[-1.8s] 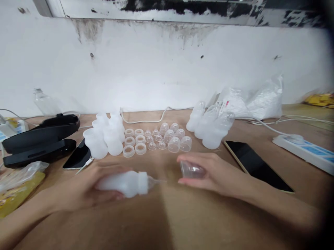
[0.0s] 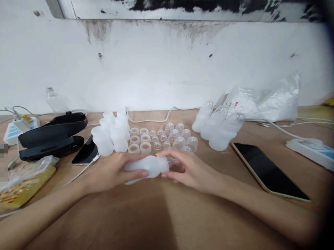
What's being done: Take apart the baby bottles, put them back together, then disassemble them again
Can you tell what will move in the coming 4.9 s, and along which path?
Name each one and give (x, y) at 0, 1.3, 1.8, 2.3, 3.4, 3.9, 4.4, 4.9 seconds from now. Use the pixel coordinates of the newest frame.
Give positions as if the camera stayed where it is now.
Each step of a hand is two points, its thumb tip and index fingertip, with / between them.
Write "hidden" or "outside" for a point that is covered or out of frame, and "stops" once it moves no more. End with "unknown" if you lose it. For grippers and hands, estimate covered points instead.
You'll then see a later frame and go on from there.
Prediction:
white baby bottle body: (143, 167) (99, 151) (101, 148) stops
white baby bottle body: (222, 138) (222, 138) (222, 138) (222, 138) (222, 138) (222, 138) (222, 145) (162, 166)
clear dome bottle cap: (237, 121) (237, 121) (237, 121) (237, 121) (237, 121) (237, 121) (247, 122) (191, 157)
translucent screw ring: (163, 165) (157, 172) (158, 173) (152, 174) (148, 159) (149, 158) stops
translucent screw ring: (232, 126) (232, 126) (232, 126) (232, 126) (232, 126) (232, 126) (237, 131) (180, 158)
clear silicone nipple: (174, 164) (159, 168) (160, 170) (158, 171) (160, 153) stops
left hand: (144, 171)/(150, 155) (104, 157)/(94, 146) (106, 153)/(94, 139) (159, 182)/(158, 169) (147, 162)/(150, 151) (148, 162)/(150, 151) (156, 166)/(157, 146) (159, 178)/(166, 149)
right hand: (164, 176)/(157, 160) (157, 178)/(153, 166) (160, 171)/(153, 169) (158, 171)/(157, 173) (161, 153)/(155, 149) (171, 137)/(171, 129) (218, 127)/(238, 127) (175, 176)/(177, 166)

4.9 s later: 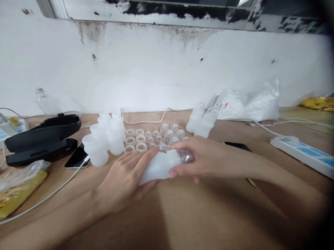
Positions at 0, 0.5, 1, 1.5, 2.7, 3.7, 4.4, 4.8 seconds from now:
white baby bottle body: (158, 166) (137, 171) (120, 175) (124, 181) (123, 178) (145, 167) (145, 161) (112, 165)
clear dome bottle cap: (177, 155) (177, 155) (177, 155) (182, 171) (179, 154) hidden hidden (179, 153)
clear dome bottle cap: (185, 157) (204, 158) (191, 152) stops
translucent screw ring: (174, 158) (153, 160) (137, 161) (141, 168) (138, 165) (164, 164) (163, 156) (164, 168)
clear silicone nipple: hidden hidden (146, 152) (151, 160) (147, 157) hidden (173, 155) (172, 167)
right hand: (170, 176)/(172, 166) (200, 165)/(194, 148) (179, 156)/(175, 141) (190, 170)/(181, 168) (180, 160)/(181, 146) (157, 162)/(158, 172) (164, 165)/(154, 154) (171, 172)/(157, 163)

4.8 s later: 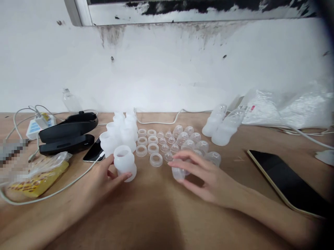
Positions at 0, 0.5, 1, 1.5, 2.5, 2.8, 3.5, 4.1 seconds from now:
white baby bottle body: (125, 162) (124, 155) (125, 146) stops
white baby bottle body: (223, 133) (223, 133) (223, 133) (223, 133) (223, 133) (223, 133) (224, 132) (206, 171)
clear dome bottle cap: (238, 116) (238, 116) (238, 116) (238, 116) (238, 116) (238, 116) (239, 111) (264, 147)
translucent screw ring: (178, 172) (175, 179) (175, 178) (173, 175) (147, 175) (145, 163) hidden hidden
translucent screw ring: (232, 123) (232, 123) (232, 123) (232, 123) (232, 123) (232, 123) (233, 119) (235, 156)
clear silicone nipple: (187, 172) (184, 181) (182, 180) (182, 176) (183, 153) (180, 153) (178, 157) (178, 157)
left hand: (129, 170)/(126, 160) (132, 186)/(134, 176) (134, 172)/(132, 164) (135, 169)/(134, 162) (141, 174)/(145, 170) (137, 166)/(143, 163) (153, 169)/(160, 166) (184, 196)/(177, 150)
right hand: (186, 177)/(171, 166) (178, 188)/(167, 172) (177, 188)/(167, 171) (178, 184)/(171, 166) (184, 154)/(184, 152) (180, 156)/(184, 158) (222, 114)/(235, 98) (238, 161)/(232, 139)

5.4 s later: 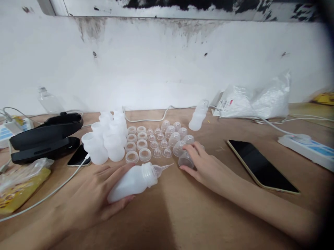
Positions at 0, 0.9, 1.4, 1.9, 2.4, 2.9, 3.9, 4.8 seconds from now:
white baby bottle body: (128, 183) (144, 177) (130, 190) (81, 165) (84, 161) stops
white baby bottle body: (197, 120) (197, 120) (197, 120) (197, 120) (197, 120) (197, 120) (197, 120) (165, 138)
clear dome bottle cap: (204, 106) (204, 106) (204, 106) (204, 106) (204, 106) (204, 106) (204, 106) (221, 125)
translucent screw ring: (149, 174) (167, 171) (165, 171) (152, 181) (154, 181) (147, 180) (146, 166) (146, 168)
translucent screw ring: (201, 112) (201, 112) (201, 112) (201, 112) (201, 112) (201, 112) (201, 112) (195, 131)
clear silicone nipple: (161, 169) (176, 168) (174, 168) (153, 177) (156, 178) (152, 176) (160, 162) (161, 164)
left hand: (130, 193)/(135, 163) (144, 189)/(146, 166) (127, 205)/(135, 175) (91, 173)/(84, 155) (93, 169)/(69, 145) (147, 186)/(152, 171) (143, 171)/(148, 168) (160, 171)/(156, 134)
right hand: (184, 164)/(183, 152) (169, 185)/(156, 157) (175, 171)/(156, 176) (154, 188)/(149, 176) (159, 179)/(153, 181) (158, 173)/(152, 172) (161, 164)/(155, 158) (192, 131)/(194, 116)

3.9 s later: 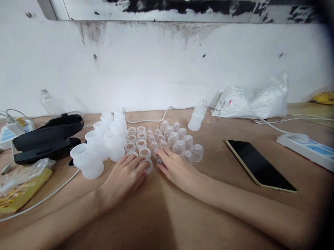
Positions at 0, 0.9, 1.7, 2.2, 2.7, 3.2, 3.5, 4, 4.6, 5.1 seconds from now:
white baby bottle body: (196, 121) (164, 138) (122, 177) (126, 179) (130, 181) (134, 179) (148, 161) (148, 155) (107, 173) (111, 174)
clear dome bottle cap: (202, 106) (217, 125) (208, 163) (202, 158) (199, 159) stops
translucent screw ring: (200, 112) (193, 131) (144, 163) (148, 167) (151, 170) (154, 171) (168, 156) (168, 152) (172, 165) (161, 185)
clear silicone nipple: hidden hidden (156, 157) (161, 160) (162, 163) (164, 166) (176, 155) (178, 152) (179, 165) (163, 182)
left hand: (143, 171)/(148, 168) (159, 170)/(155, 134) (128, 188)/(131, 159) (131, 191)/(133, 159) (136, 192)/(137, 163) (136, 190)/(141, 160) (152, 174)/(153, 149) (150, 168)/(154, 143) (112, 184)/(112, 165) (116, 207)/(122, 197)
right hand: (161, 164)/(155, 158) (189, 131)/(191, 117) (203, 171)/(205, 158) (196, 163)/(197, 150) (192, 135)/(193, 128) (189, 126)/(186, 116) (158, 160)/(160, 164) (170, 145)/(160, 147) (178, 172)/(164, 162) (166, 194)/(158, 182)

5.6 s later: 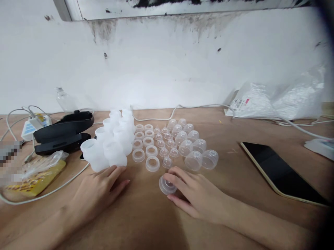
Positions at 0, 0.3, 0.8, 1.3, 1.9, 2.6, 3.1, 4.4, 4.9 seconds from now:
translucent screw ring: (167, 184) (171, 184) (164, 186) (140, 170) (140, 163) (140, 162) (139, 162) (139, 164) (137, 164)
clear silicone nipple: (170, 182) (173, 182) (171, 184) (179, 161) stops
left hand: (125, 181)/(125, 175) (132, 182)/(132, 176) (170, 197)/(169, 181) (136, 175)/(138, 179) (142, 171)/(151, 165) (140, 168)/(153, 164) (140, 168)/(152, 163) (141, 171)/(152, 164) (138, 163)/(145, 150)
right hand: (173, 195)/(165, 182) (173, 190)/(164, 181) (174, 186)/(169, 184) (179, 164)/(181, 162) (176, 164)/(179, 164) (189, 159)/(182, 140) (187, 162)/(182, 139) (182, 121)/(179, 109) (189, 176)/(175, 161)

